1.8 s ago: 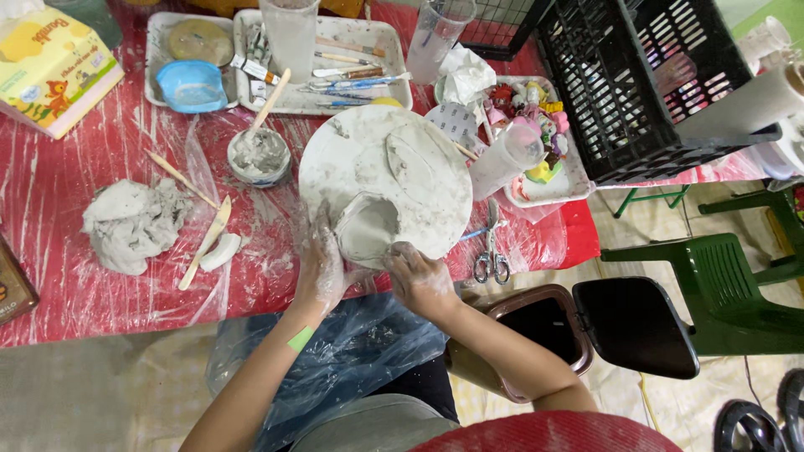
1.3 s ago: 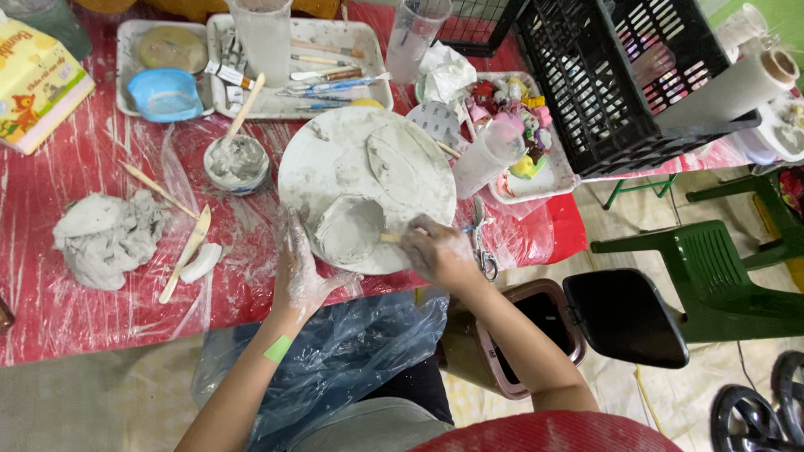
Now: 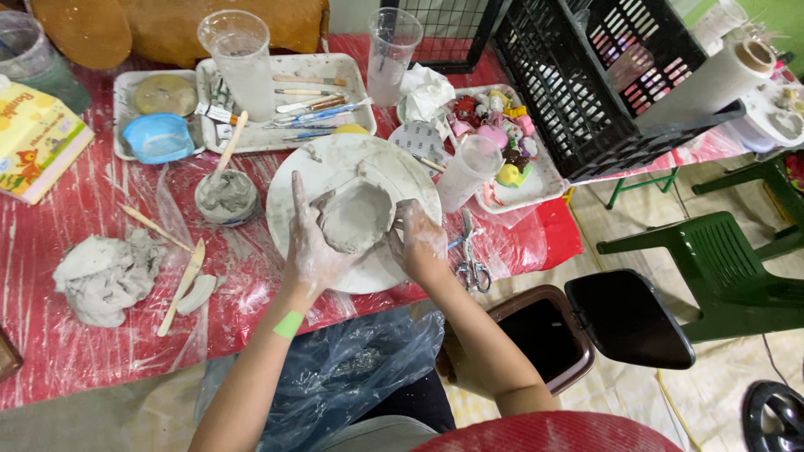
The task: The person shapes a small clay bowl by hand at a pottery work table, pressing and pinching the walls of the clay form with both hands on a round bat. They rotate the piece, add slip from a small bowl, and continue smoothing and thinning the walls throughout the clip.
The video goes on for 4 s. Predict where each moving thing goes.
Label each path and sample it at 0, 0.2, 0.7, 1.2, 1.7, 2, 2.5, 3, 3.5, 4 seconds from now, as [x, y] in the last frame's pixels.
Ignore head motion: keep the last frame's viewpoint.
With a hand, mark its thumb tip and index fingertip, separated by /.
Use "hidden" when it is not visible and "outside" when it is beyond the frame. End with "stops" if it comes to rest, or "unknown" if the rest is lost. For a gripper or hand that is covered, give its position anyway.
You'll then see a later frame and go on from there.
small grey clay bowl: [356, 216] [347, 222] [351, 243] [342, 250] [343, 254] [344, 252] [346, 259] [348, 257] [352, 255] [352, 241]
left hand: [371, 246]/[290, 173] [362, 250]/[287, 175] [335, 259]/[286, 195] [349, 267]/[330, 219] [349, 275]/[333, 224] [346, 256]/[337, 220] [339, 257]/[336, 221] [355, 285]/[337, 228] [362, 295]/[337, 230] [357, 289]/[326, 211]
right hand: [389, 230]/[396, 216] [389, 234]/[389, 225] [417, 215]/[415, 192] [369, 242]/[364, 223] [361, 248]/[356, 217] [358, 246]/[353, 216] [366, 252]/[352, 224] [374, 230]/[359, 211] [373, 229]/[357, 204] [375, 189]/[362, 170]

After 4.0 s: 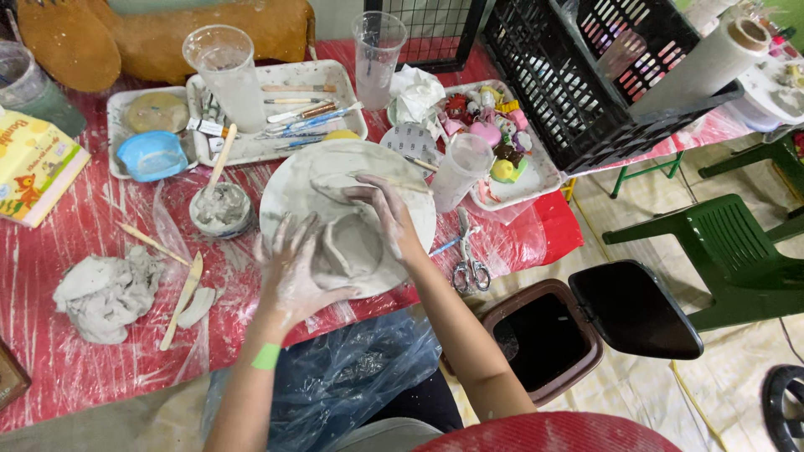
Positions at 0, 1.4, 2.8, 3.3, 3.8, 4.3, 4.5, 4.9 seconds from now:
small grey clay bowl: [350, 246] [346, 245] [358, 243] [358, 243] [336, 240] [321, 229] stops
metal scissors: [467, 256] [469, 258] [405, 261] [449, 285] [392, 232] [376, 219] [382, 210] [365, 198]
left hand: [359, 293]/[324, 217] [346, 287]/[304, 210] [107, 261]/[87, 253] [333, 289]/[287, 233] [348, 266]/[308, 204] [320, 224]/[309, 196] [312, 214]/[313, 198] [316, 208]/[314, 192]
right hand: [371, 192]/[358, 174] [468, 282]/[490, 258] [411, 284]/[417, 253] [438, 307]/[444, 277] [411, 261]/[404, 222] [397, 251]/[386, 213] [409, 234]/[392, 203] [394, 222]/[369, 192]

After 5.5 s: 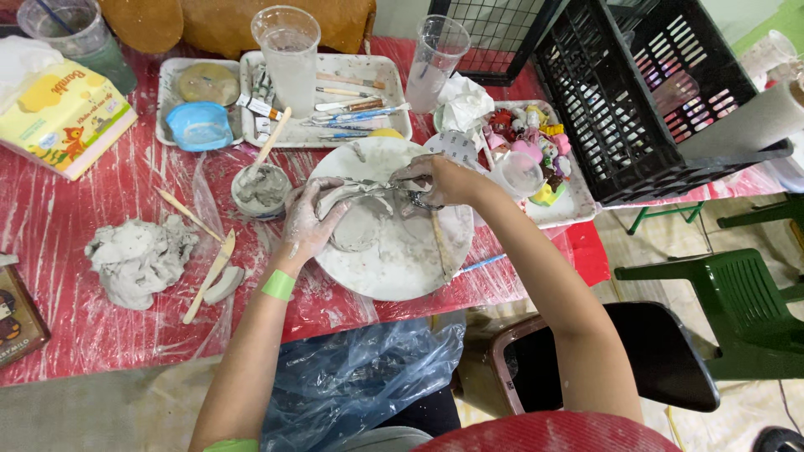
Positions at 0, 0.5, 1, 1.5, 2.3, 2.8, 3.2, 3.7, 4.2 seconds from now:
small grey clay bowl: [353, 220] [356, 221] [359, 223] [361, 227] [364, 229] [359, 233] stops
metal scissors: [387, 187] [383, 187] [378, 187] [375, 191] [457, 189] [430, 230] [439, 229] stops
left hand: [351, 202]/[342, 179] [354, 204]/[343, 178] [356, 209]/[338, 170] [351, 224]/[336, 195] [342, 242]/[336, 202] [336, 260]/[320, 214] [328, 264]/[330, 250] [340, 260]/[334, 212] [340, 274]/[332, 205]
right hand: [416, 209]/[392, 179] [410, 201]/[386, 180] [409, 190]/[380, 174] [409, 188]/[376, 179] [452, 217]/[463, 192] [436, 241]/[440, 225] [380, 224]/[381, 209] [387, 219]/[383, 201] [387, 214]/[376, 211]

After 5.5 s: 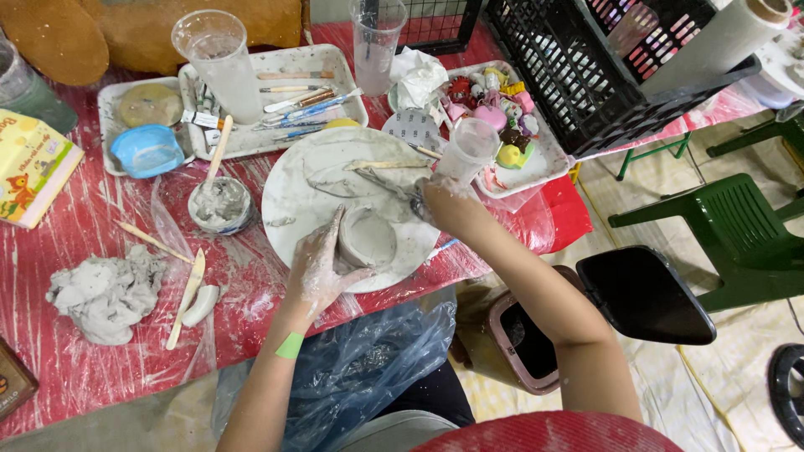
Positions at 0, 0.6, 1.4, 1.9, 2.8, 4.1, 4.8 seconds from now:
metal scissors: [404, 193] [413, 264] [411, 269] [442, 233] [393, 244] [425, 241] [425, 241]
left hand: [373, 273]/[340, 205] [376, 266]/[342, 207] [381, 265]/[342, 207] [377, 270]/[327, 201] [122, 273]/[92, 245] [347, 242]/[335, 210] [357, 259]/[335, 209]
right hand: [424, 204]/[428, 191] [438, 296]/[431, 253] [431, 293]/[424, 262] [460, 256]/[452, 226] [423, 259]/[406, 222] [343, 209]/[344, 201] [364, 216]/[354, 198]

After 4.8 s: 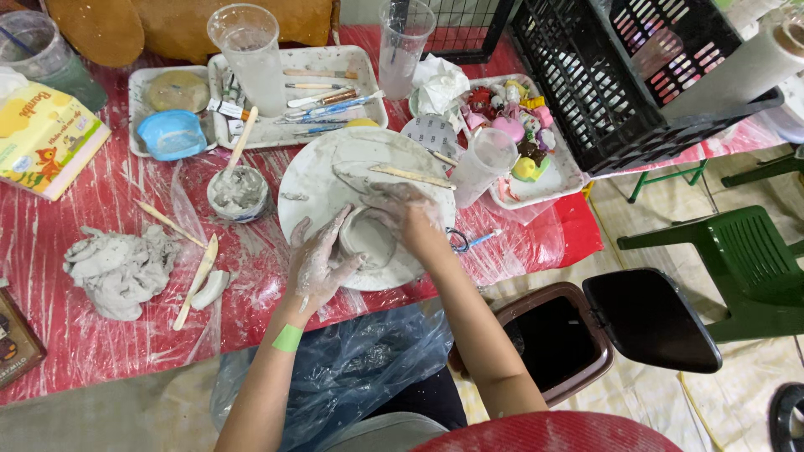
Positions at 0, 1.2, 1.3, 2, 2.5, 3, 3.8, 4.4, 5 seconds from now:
small grey clay bowl: [368, 237] [362, 238] [362, 237] [356, 237] [360, 235] [359, 234] [352, 234] [362, 234] [371, 238]
left hand: [364, 258]/[347, 207] [363, 276]/[331, 223] [363, 276]/[329, 219] [362, 280]/[352, 205] [369, 279]/[356, 204] [367, 281]/[352, 199] [355, 278]/[327, 213] [346, 279]/[331, 246] [373, 273]/[370, 241]
right hand: [374, 216]/[366, 198] [372, 227]/[374, 206] [368, 221]/[372, 200] [363, 251]/[369, 218] [365, 242]/[364, 217] [369, 235]/[353, 219] [361, 256]/[351, 253] [352, 273]/[363, 257] [361, 273]/[394, 205]

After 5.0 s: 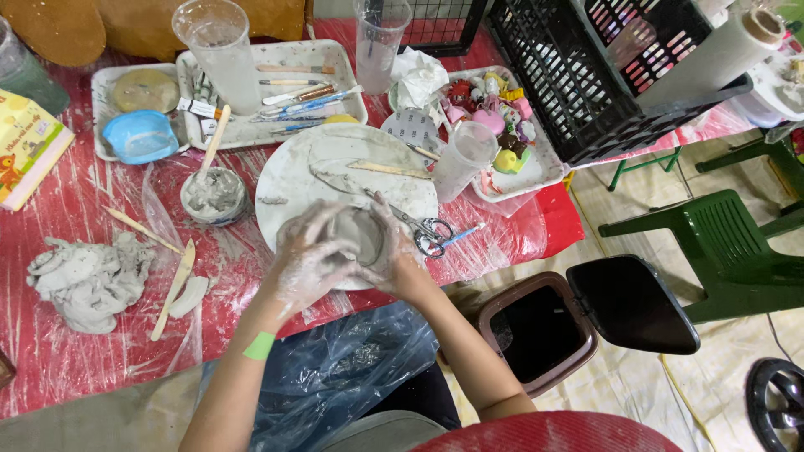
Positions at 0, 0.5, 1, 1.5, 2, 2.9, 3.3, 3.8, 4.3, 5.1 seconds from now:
small grey clay bowl: [356, 236] [357, 237] [357, 237] [333, 230] [335, 236] [391, 224] [397, 221] [385, 230] stops
metal scissors: [415, 225] [415, 225] [414, 210] [402, 249] [403, 223] [406, 183] stops
left hand: [359, 272]/[354, 239] [341, 247]/[330, 205] [340, 243]/[332, 203] [323, 241]/[305, 200] [329, 262]/[310, 204] [383, 260]/[385, 229] [367, 257]/[362, 194] [355, 270]/[308, 198] [380, 300]/[317, 250] [460, 242]/[468, 238]
right hand: [347, 272]/[378, 202] [364, 215]/[363, 205] [418, 220]/[421, 201] [410, 273]/[419, 242] [409, 243]/[421, 210] [407, 262]/[399, 235] [399, 254]/[396, 228] [415, 245]/[416, 221] [405, 251]/[409, 240] [513, 264]/[499, 255]

